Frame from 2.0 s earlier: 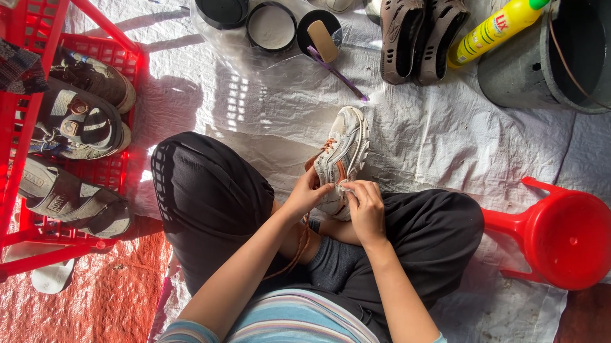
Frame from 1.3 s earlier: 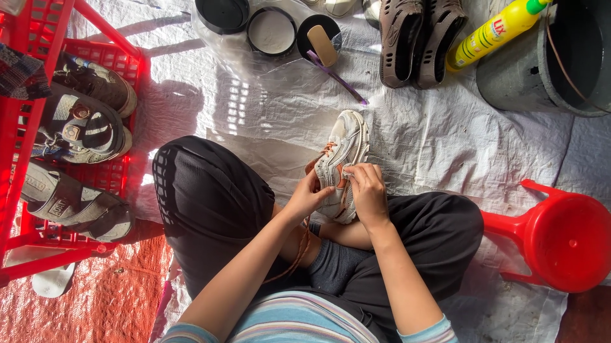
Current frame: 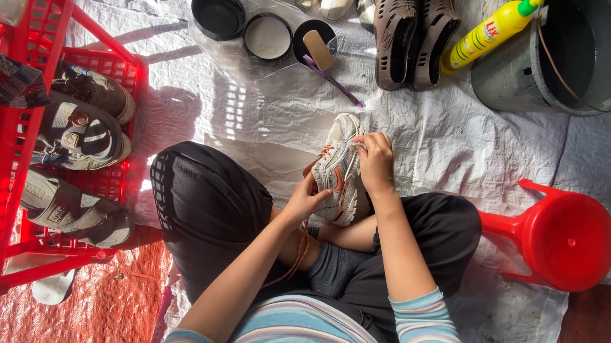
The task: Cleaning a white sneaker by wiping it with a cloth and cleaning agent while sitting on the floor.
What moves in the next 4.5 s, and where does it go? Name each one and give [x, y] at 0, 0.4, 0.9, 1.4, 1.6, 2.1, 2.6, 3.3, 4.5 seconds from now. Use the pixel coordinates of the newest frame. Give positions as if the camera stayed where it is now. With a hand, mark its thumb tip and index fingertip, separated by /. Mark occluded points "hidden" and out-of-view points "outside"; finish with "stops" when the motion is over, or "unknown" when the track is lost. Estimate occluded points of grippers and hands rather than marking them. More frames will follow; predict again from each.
small white cloth: [357, 144] [351, 162] [352, 158] [357, 131] [358, 120] [352, 172] [364, 145] [362, 124] [349, 201]
right hand: [355, 148]/[355, 144] [352, 164]/[350, 161] [353, 161]/[350, 160] [355, 134]/[355, 131] [356, 125]/[356, 122] [353, 172]/[352, 168] [359, 147]/[361, 146] [358, 129]/[360, 125] [345, 204]/[347, 200]

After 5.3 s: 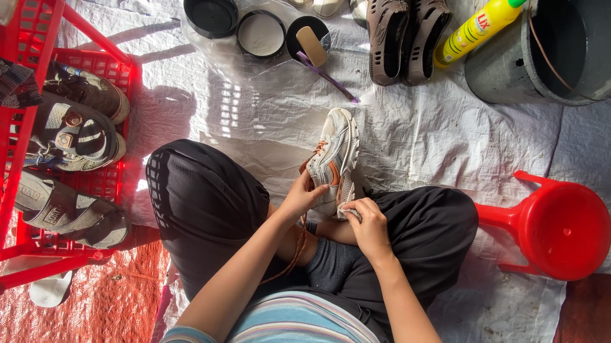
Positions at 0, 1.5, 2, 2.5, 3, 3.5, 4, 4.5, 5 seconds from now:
small white cloth: [348, 212] [362, 186] [348, 205] [341, 192] [344, 179] [358, 173] [360, 177] [354, 182] [365, 182]
left hand: [327, 184]/[324, 168] [327, 185]/[323, 167] [326, 184]/[323, 167] [326, 184]/[322, 166] [326, 183]/[321, 164] [327, 183]/[322, 166] [327, 181]/[321, 168] [327, 174]/[322, 170] [341, 188]/[324, 157]
right hand: [344, 210]/[345, 207] [360, 190]/[360, 183] [346, 209]/[344, 203] [339, 201]/[338, 196] [342, 182]/[342, 178] [354, 176]/[356, 171] [357, 183]/[359, 175] [352, 187]/[353, 179] [361, 185]/[363, 177]

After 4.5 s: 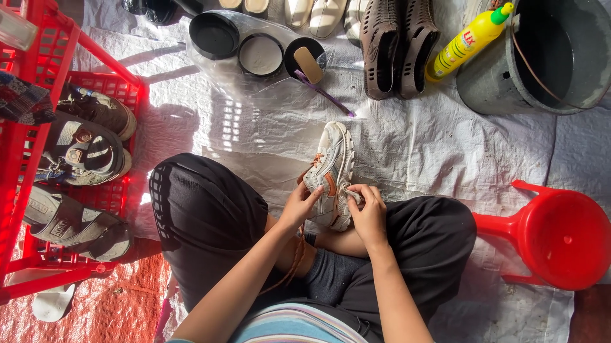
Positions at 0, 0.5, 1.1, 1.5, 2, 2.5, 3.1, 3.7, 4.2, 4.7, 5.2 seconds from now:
white sneaker with orange laces: [330, 172] [340, 171] [341, 174] [341, 174] [341, 174] [341, 174] [341, 174] [345, 174] [342, 169] [338, 167] [337, 167]
small white cloth: [350, 193] [361, 193] [363, 196] [361, 196] [359, 196] [383, 185] [363, 153] [371, 166] [364, 165] [363, 165] [358, 190]
left hand: [323, 185]/[319, 182] [336, 199]/[320, 169] [322, 268]/[310, 214] [307, 209]/[313, 195] [321, 303]/[323, 304] [345, 246]/[361, 224] [353, 241]/[361, 219] [354, 194]/[331, 180] [363, 160]/[346, 173] [342, 163]/[342, 163] [320, 167]/[333, 172]
right hand: [349, 198]/[349, 190] [358, 196]/[359, 189] [360, 197]/[360, 189] [361, 198]/[361, 189] [359, 199]/[359, 190] [385, 190]/[392, 181] [367, 156]/[369, 148] [375, 167]/[378, 163] [368, 164]/[370, 159] [366, 164]/[369, 158] [358, 191]/[360, 182]

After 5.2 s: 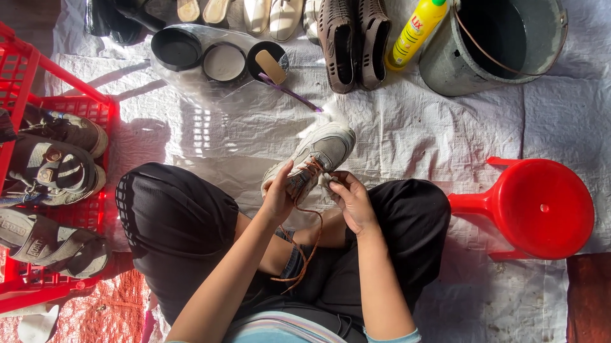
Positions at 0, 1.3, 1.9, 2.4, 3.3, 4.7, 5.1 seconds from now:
white sneaker with orange laces: [311, 164] [302, 180] [305, 179] [297, 172] [298, 177] [299, 188] [297, 181]
small white cloth: [327, 182] [331, 175] [305, 196] [364, 152] [316, 181] [321, 170] [349, 159]
left hand: [289, 164]/[305, 168] [310, 173]/[309, 188] [285, 167]/[320, 184] [317, 171]/[320, 177] [322, 183]/[320, 185] [322, 202]/[322, 192] [321, 205]/[322, 197]
right hand: [328, 182]/[329, 174] [328, 177]/[330, 168] [307, 193]/[302, 185] [367, 153]/[368, 145] [318, 181]/[315, 175] [317, 168]/[318, 166] [341, 161]/[343, 160]

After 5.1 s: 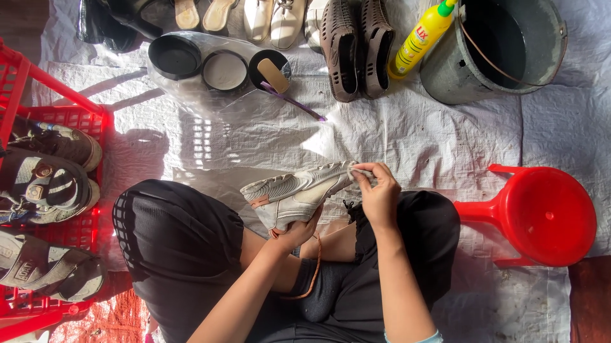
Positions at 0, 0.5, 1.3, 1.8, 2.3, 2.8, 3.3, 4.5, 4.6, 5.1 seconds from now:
white sneaker with orange laces: [298, 192] [300, 198] [302, 192] [324, 194] [320, 194] [321, 195] [325, 202] [327, 199] [325, 196] [300, 183]
small white cloth: [357, 172] [332, 187] [378, 190] [370, 183] [355, 170] [358, 174] [310, 177] [368, 165] [374, 183] [363, 193]
left hand: [326, 217]/[325, 209] [313, 219]/[322, 207] [313, 204]/[323, 196] [296, 189]/[322, 195] [295, 190]/[321, 196] [294, 193]/[320, 198] [301, 196]/[325, 202] [308, 201]/[325, 204] [302, 194]/[322, 197] [308, 191]/[294, 192]
right hand: [349, 174]/[351, 173] [326, 186]/[326, 186] [369, 191]/[372, 186] [366, 179]/[368, 174] [349, 170]/[356, 167] [351, 170]/[355, 168] [309, 180]/[309, 176] [358, 164]/[361, 159] [363, 178]/[366, 173] [356, 186]/[359, 182]

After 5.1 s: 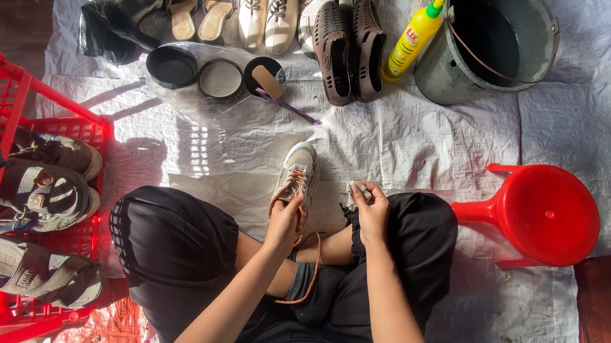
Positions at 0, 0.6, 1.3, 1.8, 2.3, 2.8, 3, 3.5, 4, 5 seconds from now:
white sneaker with orange laces: [295, 184] [304, 176] [310, 178] stops
small white cloth: [359, 192] [361, 190] [330, 206] [322, 182] [327, 203] [329, 212] [324, 184] [331, 210] [335, 216] [298, 171]
left hand: [302, 191]/[290, 193] [302, 207]/[293, 207] [310, 220]/[310, 196] [305, 221]/[308, 200] [309, 209]/[307, 192] [311, 202]/[308, 188] [313, 208]/[309, 192] [314, 213]/[312, 194] [310, 222]/[314, 203] [310, 220]/[313, 192]
right hand: [352, 186]/[355, 182] [361, 183]/[365, 179] [327, 209]/[331, 202] [320, 185]/[318, 180] [324, 204]/[322, 200] [326, 214]/[323, 210] [323, 187]/[320, 184] [329, 212]/[327, 209] [330, 218]/[330, 214] [298, 174]/[297, 172]

